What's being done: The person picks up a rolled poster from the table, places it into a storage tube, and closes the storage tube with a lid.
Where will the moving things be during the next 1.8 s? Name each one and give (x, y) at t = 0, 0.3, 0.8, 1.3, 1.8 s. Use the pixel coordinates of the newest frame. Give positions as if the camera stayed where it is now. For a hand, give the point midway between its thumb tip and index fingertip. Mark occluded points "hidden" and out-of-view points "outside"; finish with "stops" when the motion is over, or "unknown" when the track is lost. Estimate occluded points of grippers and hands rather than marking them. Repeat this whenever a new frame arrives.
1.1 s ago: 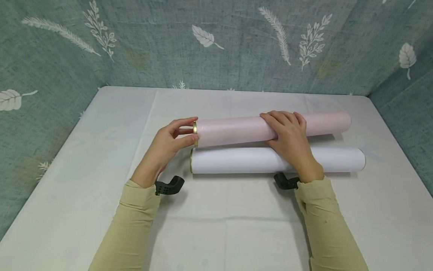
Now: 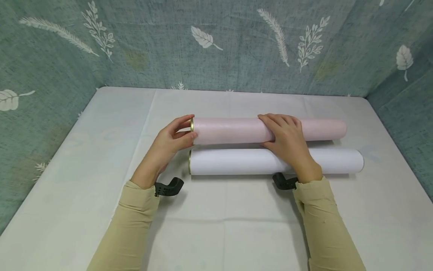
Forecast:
pink storage tube with gold lid: (269, 130) (266, 130) (261, 130) (260, 127) hidden
left hand: (188, 125) (185, 127) (181, 132) (178, 123) unknown
right hand: (251, 131) (251, 131) (246, 131) (243, 127) unknown

